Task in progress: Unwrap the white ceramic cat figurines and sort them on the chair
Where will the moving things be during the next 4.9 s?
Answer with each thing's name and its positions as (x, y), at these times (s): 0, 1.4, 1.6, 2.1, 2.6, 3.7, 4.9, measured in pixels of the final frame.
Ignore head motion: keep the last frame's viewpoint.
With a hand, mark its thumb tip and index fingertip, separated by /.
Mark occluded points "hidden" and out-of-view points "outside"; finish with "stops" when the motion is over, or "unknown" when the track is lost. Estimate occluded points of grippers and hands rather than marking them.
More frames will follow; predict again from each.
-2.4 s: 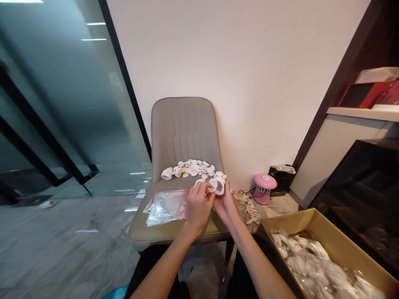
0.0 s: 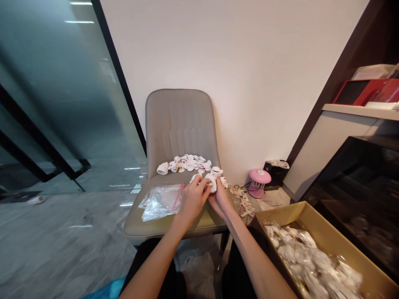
white ceramic cat figurine: (211, 183) (209, 178) (209, 177) (207, 175) (197, 178) hidden (174, 171)
left hand: (209, 186)/(210, 184) (207, 182)/(206, 184) (206, 180)/(205, 183) (205, 179)/(205, 183) (199, 178)/(196, 171) unknown
right hand: (217, 175)/(211, 175) (215, 177)/(214, 170) (213, 177)/(215, 169) (212, 176)/(214, 167) (203, 181)/(205, 172) (193, 190)/(191, 185) (200, 192)/(195, 192)

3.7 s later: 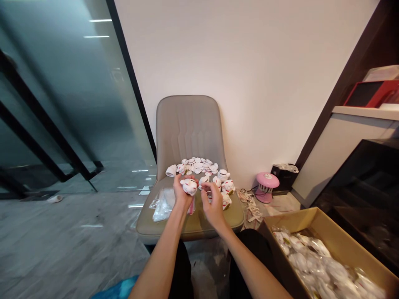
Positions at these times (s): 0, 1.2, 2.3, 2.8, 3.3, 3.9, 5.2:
white ceramic cat figurine: hidden (183, 173) (199, 176) stops
white ceramic cat figurine: (181, 169) (181, 169) (181, 169) (181, 169) (189, 171) (223, 170) (224, 177)
right hand: (203, 191)/(200, 186) (209, 194)/(204, 193) (208, 192)/(203, 194) (207, 192)/(202, 194) (209, 191)/(204, 193) (224, 179)/(232, 171) (228, 177)/(228, 173)

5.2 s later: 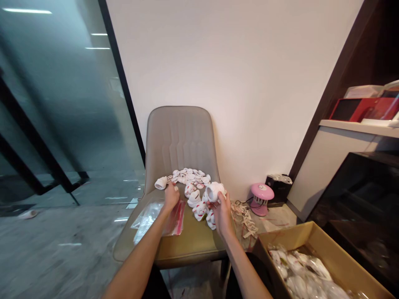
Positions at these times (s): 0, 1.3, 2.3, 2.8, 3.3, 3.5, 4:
white ceramic cat figurine: (215, 192) (201, 201) (186, 213) (195, 213) (202, 216) (209, 212) (209, 210)
left hand: (176, 188)/(176, 184) (189, 193)/(189, 188) (189, 193)/(190, 195) (195, 199)/(195, 195) (205, 205)/(205, 206) (207, 202)/(208, 203) (199, 201)/(200, 200)
right hand: (219, 193)/(220, 188) (210, 193)/(199, 197) (184, 220)/(182, 200) (204, 205)/(201, 200) (212, 207)/(201, 208) (225, 195)/(212, 205) (225, 190)/(211, 201)

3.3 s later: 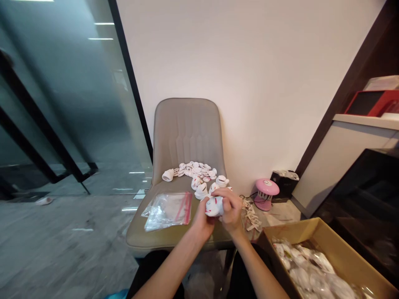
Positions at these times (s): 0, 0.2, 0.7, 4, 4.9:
white ceramic cat figurine: (214, 206) (221, 203) (220, 201) (204, 195) (214, 189)
left hand: (214, 197)/(213, 197) (216, 194)/(217, 195) (207, 192)/(208, 192) (194, 186)/(194, 184) (215, 192)/(218, 189)
right hand: (223, 198)/(211, 198) (235, 187)/(222, 197) (234, 182)/(220, 193) (196, 202)/(204, 185) (212, 195)/(215, 179)

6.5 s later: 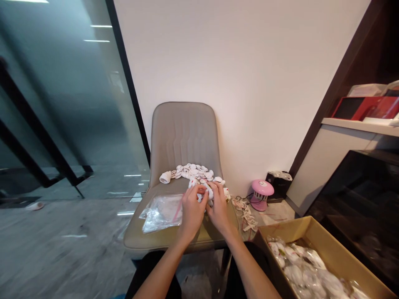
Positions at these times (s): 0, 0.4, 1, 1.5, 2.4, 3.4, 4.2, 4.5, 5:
white ceramic cat figurine: (209, 191) (205, 188) (207, 188) (203, 189) (189, 185) (189, 185) (189, 185) (189, 185) hidden
white ceramic cat figurine: (165, 177) (165, 177) (165, 177) (165, 177) (165, 177) (165, 177) (168, 173) (169, 171) (196, 185)
left hand: (207, 193)/(207, 191) (204, 190)/(198, 186) (205, 187)/(201, 186) (205, 197)/(200, 181) (182, 180)/(181, 184) (185, 180)/(188, 177) unknown
right hand: (208, 199)/(206, 183) (205, 196)/(205, 181) (206, 194)/(208, 180) (209, 197)/(206, 184) (213, 193)/(208, 186) (209, 189)/(204, 186) (208, 190)/(203, 189) (206, 193)/(200, 191) (206, 191)/(209, 177)

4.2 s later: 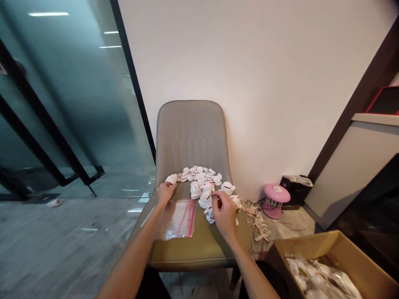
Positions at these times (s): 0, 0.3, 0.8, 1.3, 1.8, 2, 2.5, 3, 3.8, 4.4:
white ceramic cat figurine: (174, 176) (175, 174) (203, 192) (214, 196) (215, 201) (215, 202) (215, 203) (212, 203) stops
right hand: (217, 198)/(211, 197) (214, 202)/(207, 200) (215, 200)/(218, 184) (212, 202)/(218, 187) (222, 198)/(217, 189) (222, 198)/(216, 190) (222, 198)/(216, 189) (220, 197)/(211, 192) (213, 203)/(208, 195) (210, 208)/(207, 197)

